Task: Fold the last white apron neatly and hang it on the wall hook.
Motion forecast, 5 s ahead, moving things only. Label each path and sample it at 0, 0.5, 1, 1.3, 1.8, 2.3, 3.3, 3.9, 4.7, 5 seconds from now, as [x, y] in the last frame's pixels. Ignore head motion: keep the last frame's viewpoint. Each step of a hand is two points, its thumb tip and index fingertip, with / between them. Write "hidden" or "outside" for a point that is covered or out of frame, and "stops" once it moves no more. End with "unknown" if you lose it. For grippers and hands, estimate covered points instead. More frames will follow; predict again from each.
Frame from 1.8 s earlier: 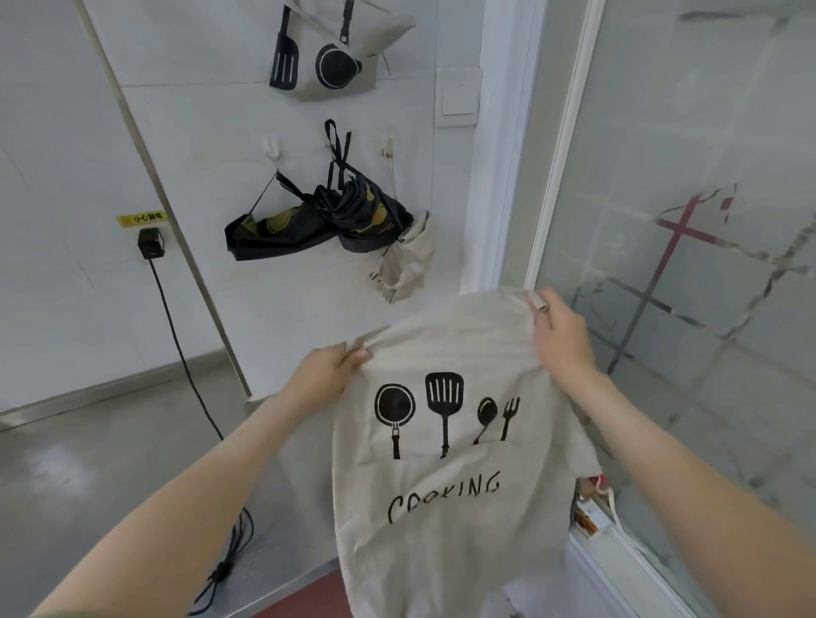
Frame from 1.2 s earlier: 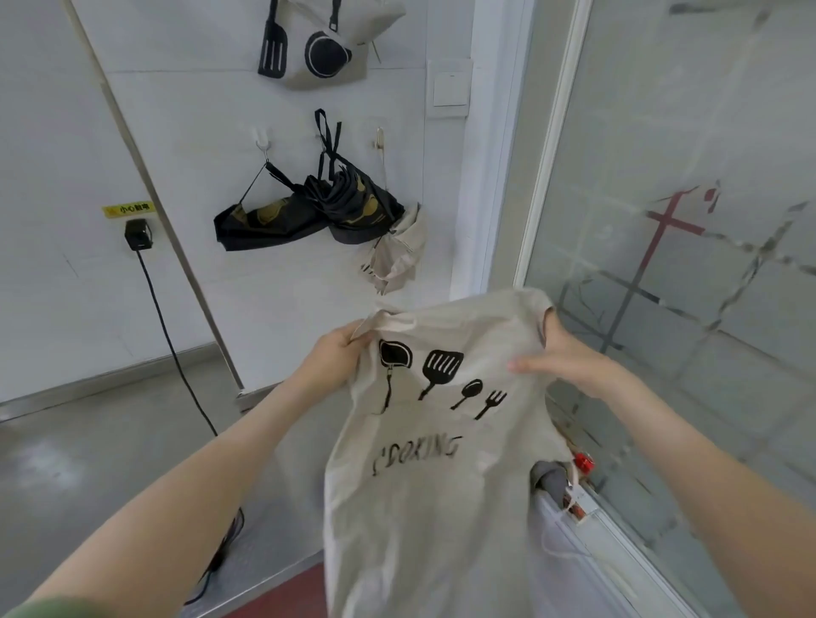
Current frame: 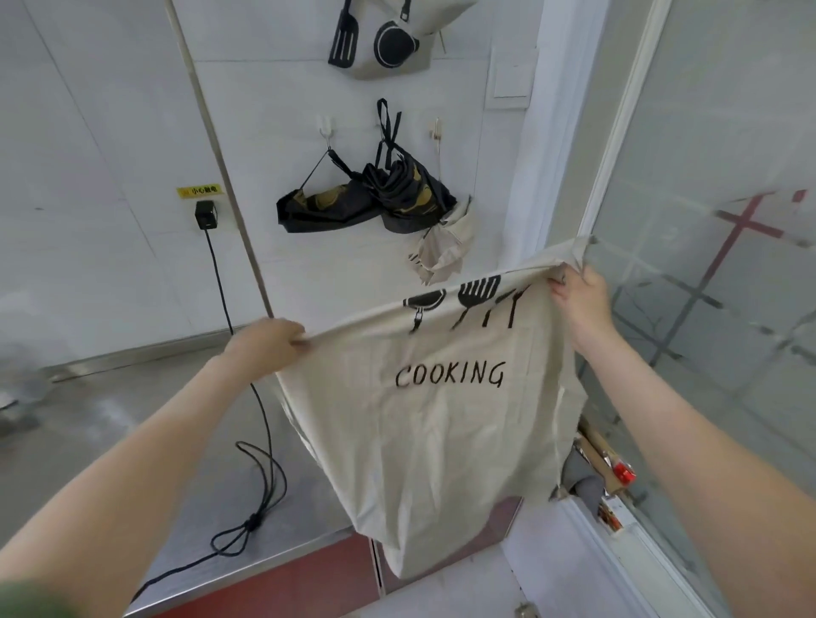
white apron with COOKING print: [440, 408] [414, 415] [444, 442] [475, 411] [460, 422] [412, 436] [432, 413] [402, 382] [404, 426] [407, 446]
left hand: [303, 339]/[294, 344] [308, 343]/[273, 362] [409, 338]/[404, 386] [437, 340]/[457, 386] [379, 305]/[379, 309] [322, 298]/[326, 299] [380, 261]/[370, 279] [265, 217]/[258, 237] [320, 439]/[320, 432] [339, 412]/[332, 412]
right hand: [564, 270]/[558, 258] [555, 246]/[551, 232] [495, 257]/[479, 265] [501, 254]/[489, 244] [549, 266]/[538, 268] [522, 293]/[515, 302] [497, 398]/[508, 402] [499, 268]/[481, 251] [471, 460]/[458, 423] [443, 400]/[454, 399]

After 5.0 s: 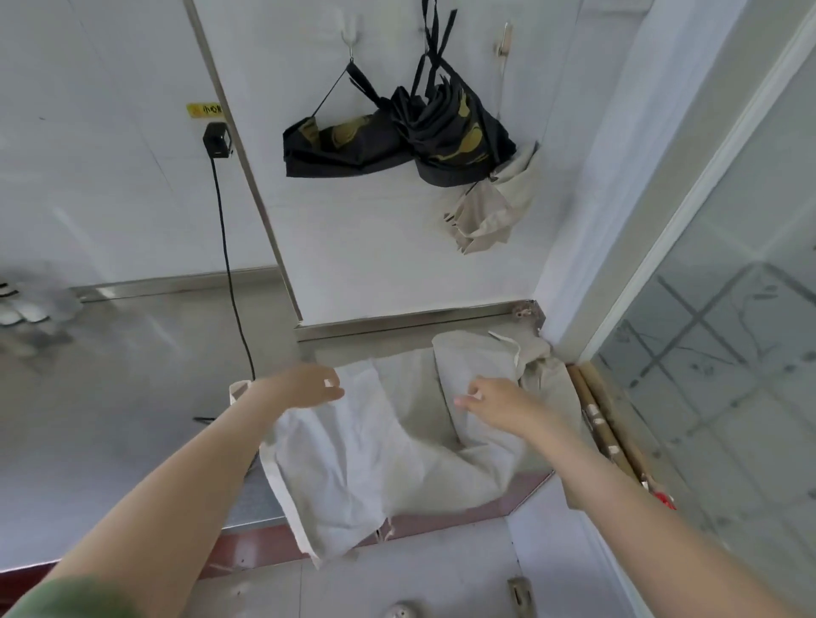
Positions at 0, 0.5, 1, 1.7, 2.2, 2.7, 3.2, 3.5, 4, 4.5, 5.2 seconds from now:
white apron with COOKING print: [408, 440] [405, 430] [391, 426] [385, 438] [384, 434] [383, 435] [381, 424] [389, 419] [392, 416] [389, 418] [402, 409]
left hand: [339, 390]/[334, 386] [369, 357]/[358, 369] [338, 362]/[343, 365] [339, 374]/[348, 374] [354, 364]/[359, 368] [335, 359]/[357, 367] [347, 322]/[350, 367] [399, 356]/[398, 369] [406, 355]/[403, 342] [394, 333]/[418, 336] [377, 358]/[366, 359]
right hand: [456, 398]/[470, 396] [436, 370]/[425, 331] [477, 347]/[461, 330] [448, 359]/[460, 324] [417, 355]/[413, 354] [410, 361]/[412, 353] [458, 352]/[422, 327] [451, 351]/[421, 333] [440, 334]/[445, 317] [434, 350]/[409, 320] [459, 309]/[447, 296]

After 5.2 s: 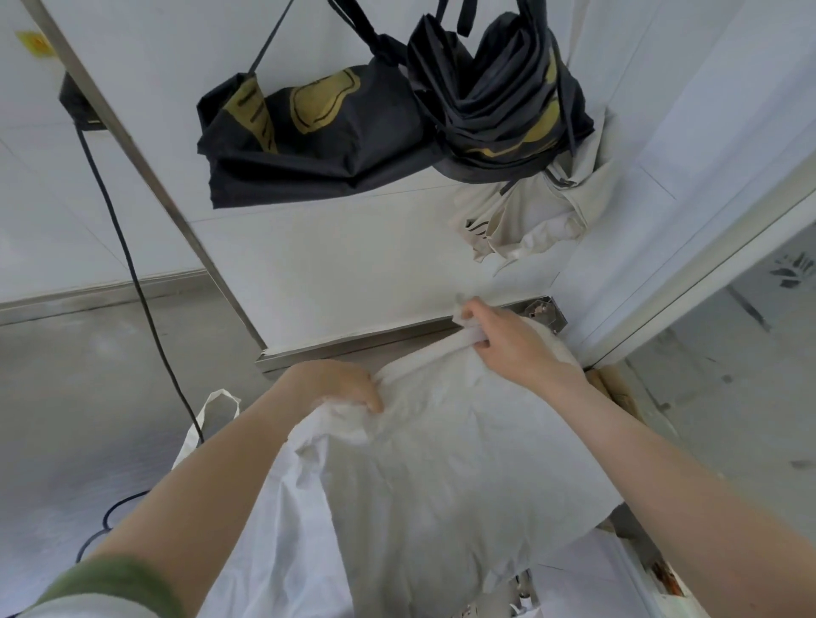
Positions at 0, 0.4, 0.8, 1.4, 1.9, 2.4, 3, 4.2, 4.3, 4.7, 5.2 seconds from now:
white apron with COOKING print: [421, 484] [413, 465] [391, 494] [377, 509] [377, 501] [419, 451] [402, 468] [425, 477] [429, 477] [418, 488] [414, 475]
left hand: [380, 412]/[363, 410] [363, 336]/[368, 310] [341, 395]/[350, 390] [348, 412]/[346, 411] [339, 387]/[349, 387] [299, 392]/[338, 380] [321, 416]/[330, 420] [372, 396]/[364, 404] [380, 413]/[365, 419] [336, 366]/[333, 363] [411, 382]/[411, 384]
right hand: [482, 336]/[466, 320] [494, 349]/[495, 333] [467, 469]/[467, 432] [453, 433]/[456, 431] [459, 436]/[470, 413] [462, 369]/[480, 348] [395, 435]/[406, 362] [550, 434]/[587, 423] [554, 447]/[594, 434] [523, 422]/[524, 432] [536, 427]/[538, 421]

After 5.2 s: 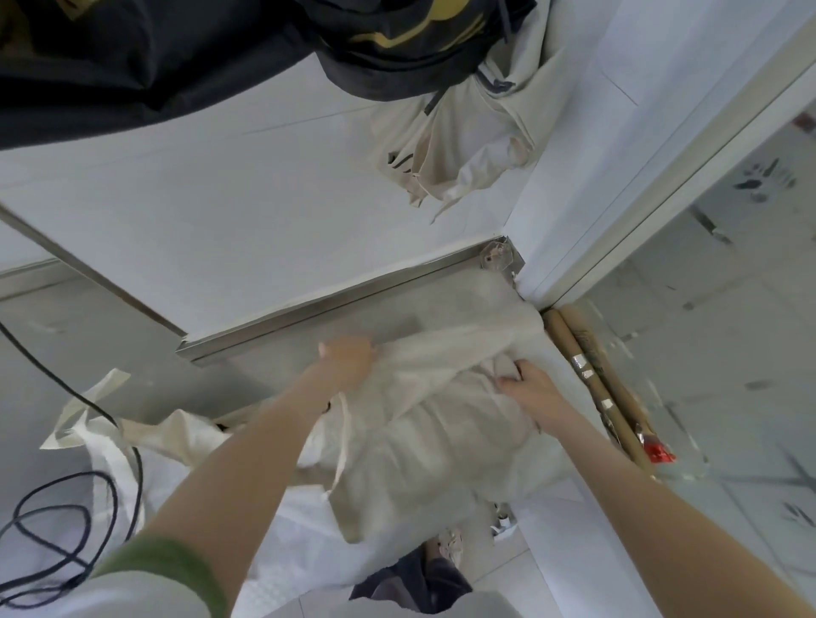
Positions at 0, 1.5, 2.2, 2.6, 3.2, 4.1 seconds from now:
white apron with COOKING print: [376, 446] [379, 386] [351, 397] [331, 397] [346, 408] [361, 405]
left hand: [362, 350]/[364, 351] [421, 419]/[418, 351] [342, 441]/[355, 352] [449, 453]/[420, 394] [458, 429]/[455, 415] [394, 462]/[407, 427]
right hand: [498, 379]/[500, 372] [545, 361]/[547, 356] [512, 402]/[515, 404] [515, 384]/[525, 382] [542, 391]/[546, 389] [587, 394]/[577, 375]

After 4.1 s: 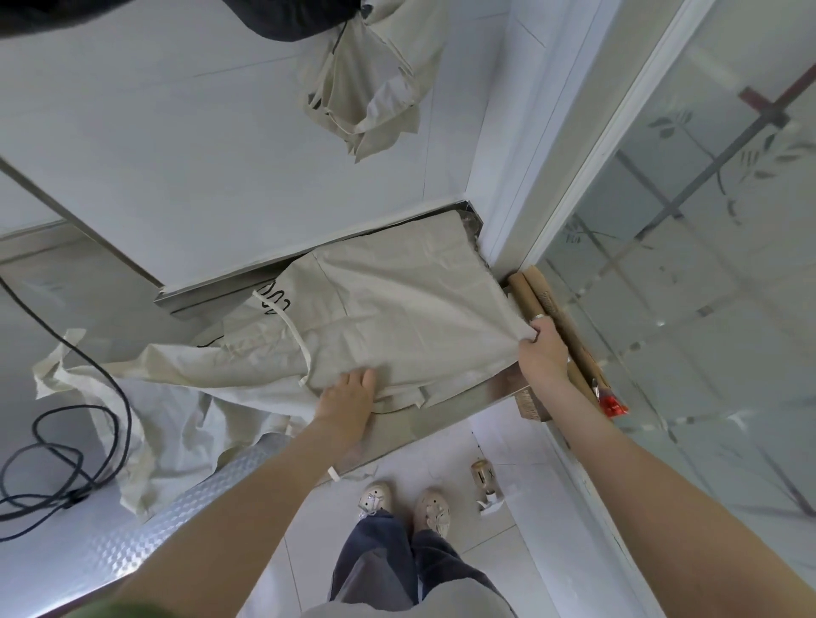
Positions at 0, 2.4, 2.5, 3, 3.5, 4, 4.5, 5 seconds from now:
white apron with COOKING print: [319, 350] [260, 377] [265, 382] [297, 396] [278, 398] [265, 394] [254, 405] [279, 395]
left hand: [349, 404]/[363, 374] [41, 404]/[62, 393] [31, 423]/[60, 410] [154, 396]/[147, 408] [72, 404]/[80, 410] [205, 410]/[204, 394] [203, 397]/[211, 374] [264, 345]/[261, 352]
right hand: [534, 343]/[527, 326] [174, 413]/[147, 407] [144, 450]/[130, 439] [248, 340]/[223, 322] [257, 327]/[254, 319] [264, 473]/[277, 459] [261, 493]/[273, 504] [270, 400]/[271, 375]

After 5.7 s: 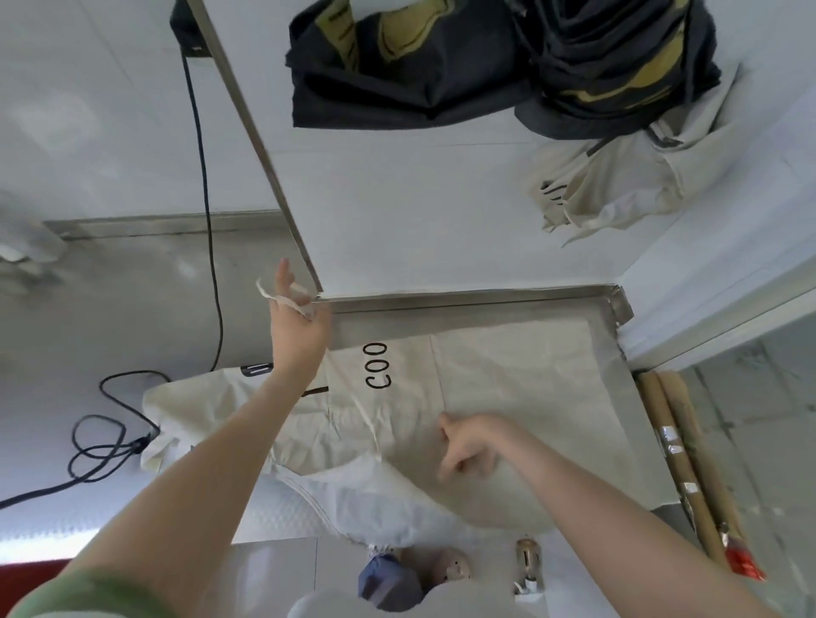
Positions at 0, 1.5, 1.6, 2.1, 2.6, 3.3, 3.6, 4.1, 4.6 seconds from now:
white apron with COOKING print: [402, 427] [408, 366] [411, 344] [399, 396] [410, 358] [403, 413] [405, 427] [420, 423] [445, 442]
left hand: [317, 304]/[291, 262] [339, 296]/[351, 291] [332, 275]/[345, 267] [341, 345]/[340, 323] [285, 278]/[308, 252] [323, 457]/[320, 430] [379, 354]/[371, 328] [395, 392]/[405, 332] [415, 360]/[408, 332]
right hand: [441, 479]/[442, 442] [522, 307]/[516, 296] [530, 298]/[526, 272] [516, 397]/[499, 373] [545, 345]/[525, 296] [467, 498]/[451, 461] [536, 396]/[558, 375] [564, 403]/[566, 402] [575, 420]/[614, 401]

